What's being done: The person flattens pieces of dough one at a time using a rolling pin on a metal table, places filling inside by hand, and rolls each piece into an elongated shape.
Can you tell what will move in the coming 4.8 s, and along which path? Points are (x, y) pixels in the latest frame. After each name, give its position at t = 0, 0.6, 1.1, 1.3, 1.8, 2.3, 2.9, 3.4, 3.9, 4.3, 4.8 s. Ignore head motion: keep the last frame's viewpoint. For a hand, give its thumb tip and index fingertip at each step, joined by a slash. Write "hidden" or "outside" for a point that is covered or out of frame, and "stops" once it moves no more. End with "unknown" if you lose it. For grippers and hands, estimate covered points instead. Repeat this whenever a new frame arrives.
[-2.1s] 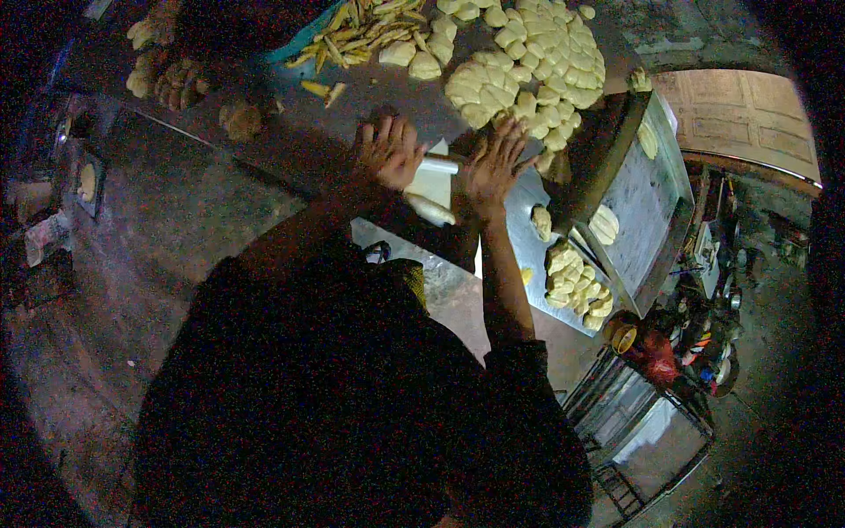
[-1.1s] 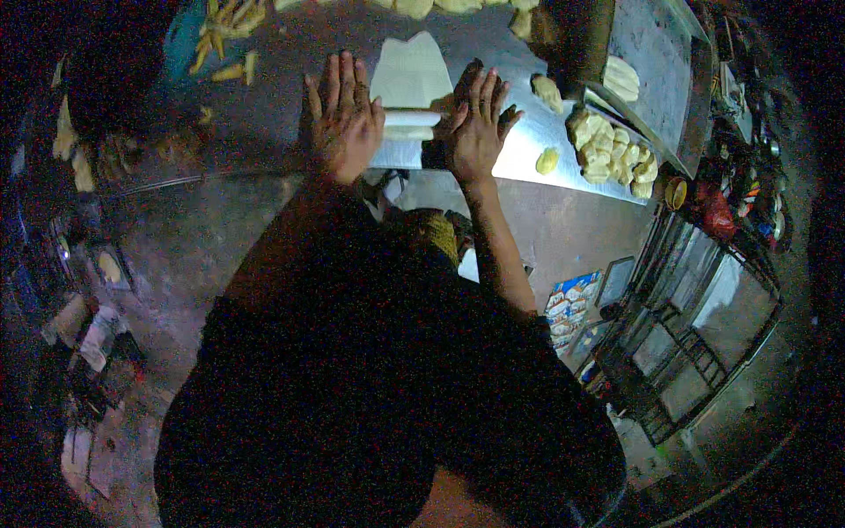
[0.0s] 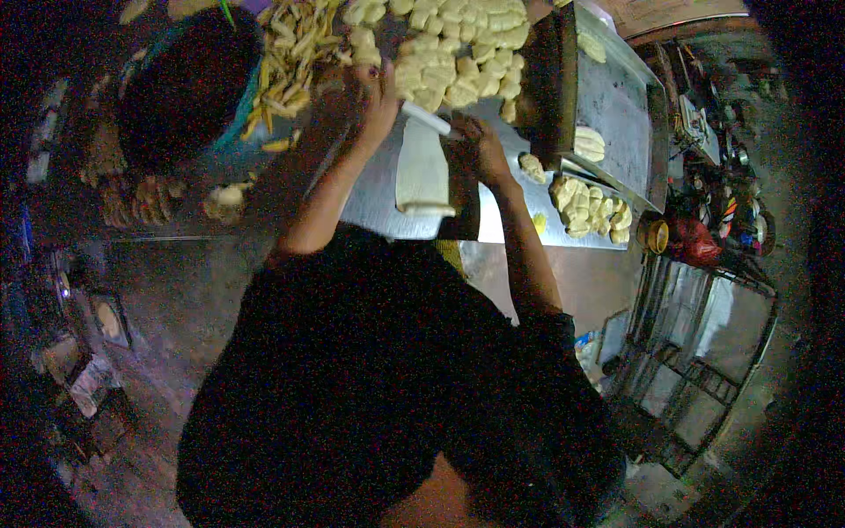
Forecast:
white rolling pin: (430, 120) (502, 106) stops
piece of pale dough: (424, 169) (411, 165) (408, 120) (413, 125) (408, 150) (323, 175) (321, 185) stops
piece of pale dough: hidden hidden hidden hidden hidden hidden hidden hidden (519, 73) (518, 163) (501, 272)
left hand: (389, 75)/(381, 72) (383, 198)/(387, 189) (399, 119)/(389, 91) (384, 105)/(369, 81) (375, 120)/(362, 96) (327, 210)/(325, 200) (391, 240)/(389, 232) (400, 181)/(399, 165) (451, 203)/(452, 181) (505, 169)/(515, 143) (505, 293)/(497, 275)
right hand: (459, 141)/(460, 120) (431, 199)/(433, 180) (430, 108)/(454, 76) (465, 83)/(467, 72) (407, 164)/(404, 143) (485, 237)/(489, 215) (467, 220)/(484, 182) (407, 195)/(405, 157) (530, 67)/(530, 69) (525, 166)/(527, 139) (497, 268)/(485, 237)

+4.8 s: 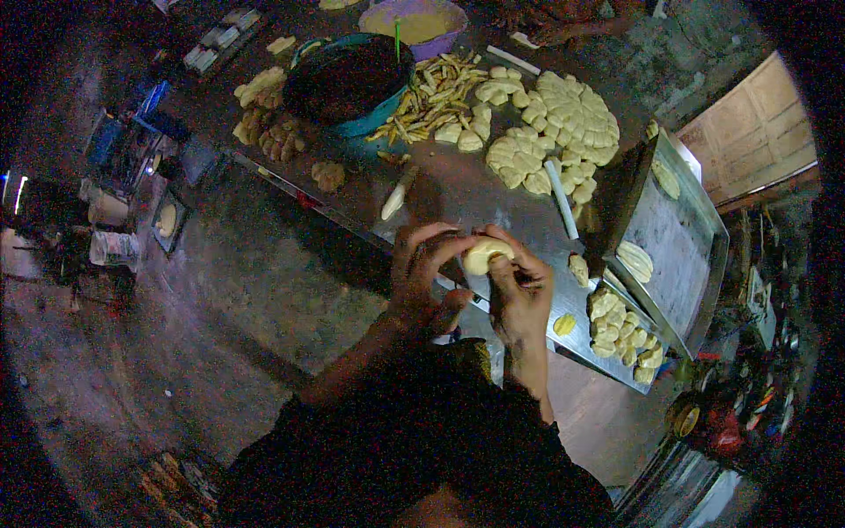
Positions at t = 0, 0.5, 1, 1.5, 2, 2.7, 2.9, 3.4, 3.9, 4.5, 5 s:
white rolling pin: (561, 198) (561, 198) (561, 198) (561, 198) (561, 198) (561, 198) (561, 198) (561, 198) (561, 198) (561, 198) (559, 173)
piece of pale dough: (487, 256) (445, 155) (413, 118) (382, 86) (482, 180) (629, 296) (602, 255) (501, 176) (481, 230) stops
banana slice: hidden hidden hidden (343, 136) (471, 179) (623, 303) (600, 263) hidden hidden hidden hidden
left hand: (482, 273)/(477, 241) (453, 180)/(449, 160) (417, 161)/(415, 150) (342, 146)/(341, 140) (420, 128)/(471, 161) (616, 315)/(627, 278) (601, 239)/(600, 224) (491, 179)/(499, 163) (477, 216)/(470, 185) (477, 214)/(455, 171) (466, 216)/(437, 176)
right hand: (486, 257)/(487, 230) (462, 123)/(456, 109) (364, 125)/(363, 125) (384, 75)/(370, 72) (509, 155)/(503, 139) (631, 344)/(661, 296) (613, 294)/(624, 252) (509, 176)/(513, 172) (516, 237)/(529, 241) (499, 232)/(533, 231) (557, 209)/(579, 196)

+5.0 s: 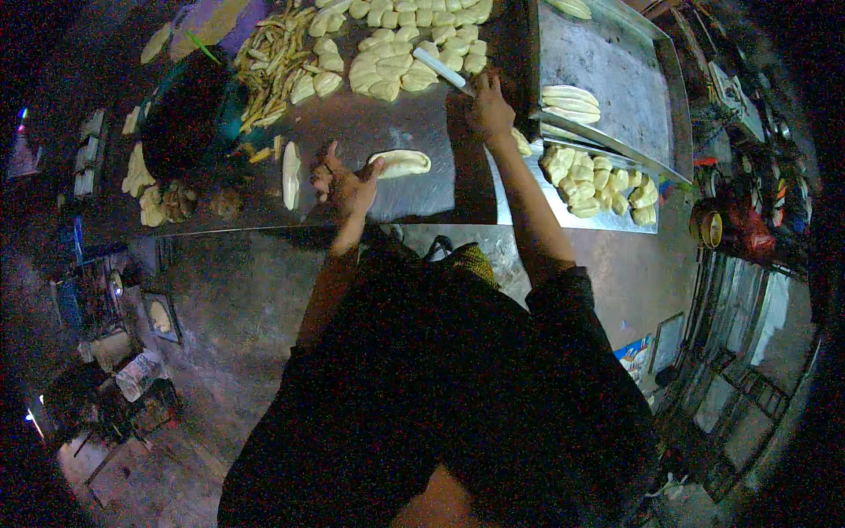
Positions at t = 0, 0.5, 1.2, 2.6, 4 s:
white rolling pin: (448, 73) (416, 114) (372, 121) (397, 183) (404, 120)
piece of pale dough: (400, 164) (397, 163) (385, 150) (402, 157) (408, 159)
left hand: (380, 165)/(331, 146) (381, 162)/(334, 150) (369, 129)/(353, 120) (390, 189)/(368, 170) (398, 97)/(385, 83)
right hand: (468, 105)/(484, 81) (410, 157)/(439, 136) (393, 83)/(405, 47) (430, 155)/(449, 116) (457, 86)/(492, 70)

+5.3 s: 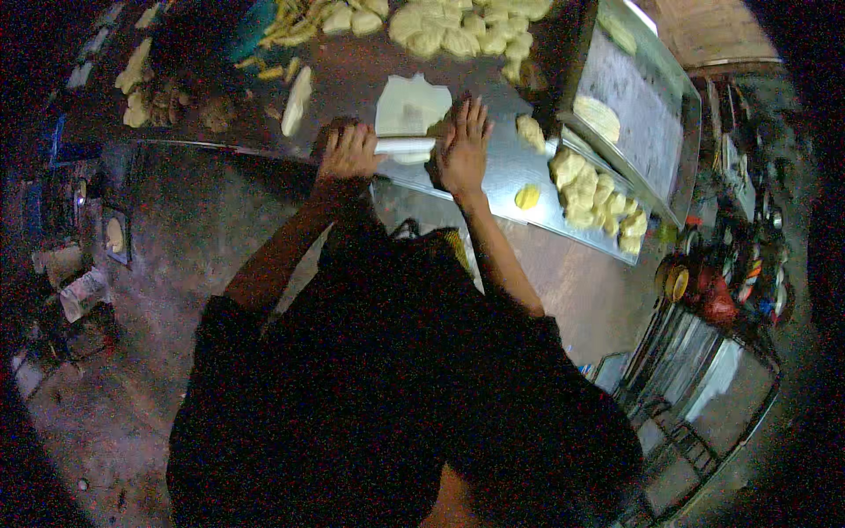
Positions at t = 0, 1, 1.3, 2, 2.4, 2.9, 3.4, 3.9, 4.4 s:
white rolling pin: (404, 145) (414, 115) (405, 105) (412, 116) (414, 61) (483, 35) (484, 56) stops
piece of pale dough: (412, 115) (406, 135) (401, 128) (414, 132) (409, 116) (413, 116) (399, 113) (400, 113) (405, 108)
left hand: (385, 153)/(369, 129) (403, 99)/(399, 87) (391, 71)/(367, 45) (400, 105)/(381, 91) (393, 3)/(373, 3) (387, 149)/(386, 134) (376, 148)/(375, 139) (403, 161)/(404, 133) (389, 144)/(391, 110)
right hand: (445, 130)/(466, 98) (463, 64)/(484, 43) (433, 87)/(461, 54) (440, 109)/(469, 73) (444, 54)/(475, 29) (494, 67)/(504, 52) (407, 155)/(401, 147) (389, 166)/(405, 127) (425, 150)/(433, 119)

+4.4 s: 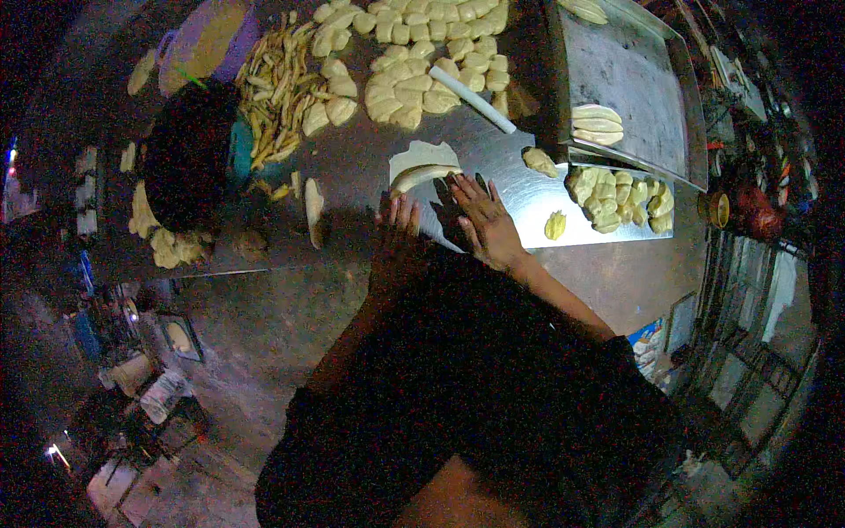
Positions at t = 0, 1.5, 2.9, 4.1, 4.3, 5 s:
piece of pale dough: (422, 173) (325, 187) (345, 174) stops
piece of pale dough: hidden hidden hidden (534, 53) (504, 59) (405, 92)
left hand: (422, 215)/(411, 182) (299, 233)/(295, 230) (312, 195)/(300, 183) (545, 57)/(510, 35) (547, 43)/(508, 11) (320, 142)/(304, 140)
right hand: (457, 214)/(453, 180) (335, 148)/(324, 144) (415, 182)/(401, 152) (540, 52)/(532, 35) (525, 28)/(503, 3) (410, 81)/(392, 70)

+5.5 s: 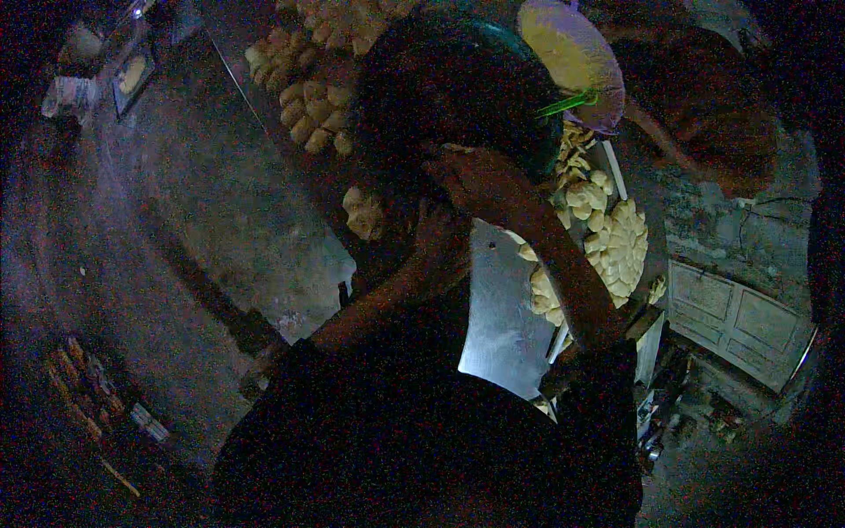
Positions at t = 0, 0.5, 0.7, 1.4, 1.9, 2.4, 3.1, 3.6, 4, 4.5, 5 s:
white rolling pin: (558, 339) (558, 339) (558, 339) (558, 339) (558, 339) (558, 339) (558, 339) (558, 339) (558, 339) (559, 304) (466, 351)
piece of pale dough: (456, 149) (468, 213) (501, 333) (509, 454) (527, 489) (486, 391) (457, 342) (458, 328) (460, 326) (462, 319) (466, 330)
banana slice: hidden (420, 261) (480, 327) (510, 455) hidden hidden hidden hidden hidden hidden hidden
left hand: (473, 212)/(467, 193) (394, 277)/(389, 267) (427, 344)/(430, 318) (501, 444)/(500, 434) (518, 491)/(519, 481) (472, 392)/(491, 377) (467, 335)/(477, 298) (459, 329)/(465, 281) (457, 309)/(458, 259) (452, 311)/(430, 258) (450, 321)/(455, 308)
right hand: (428, 165)/(417, 138) (478, 204)/(464, 174) (527, 320)/(510, 279) (518, 465)/(529, 454) (530, 497)/(545, 488) (481, 405)/(495, 392) (470, 347)/(479, 354) (466, 336)/(488, 348) (470, 331)/(502, 349) (536, 321)/(559, 315) (469, 351)/(485, 329)

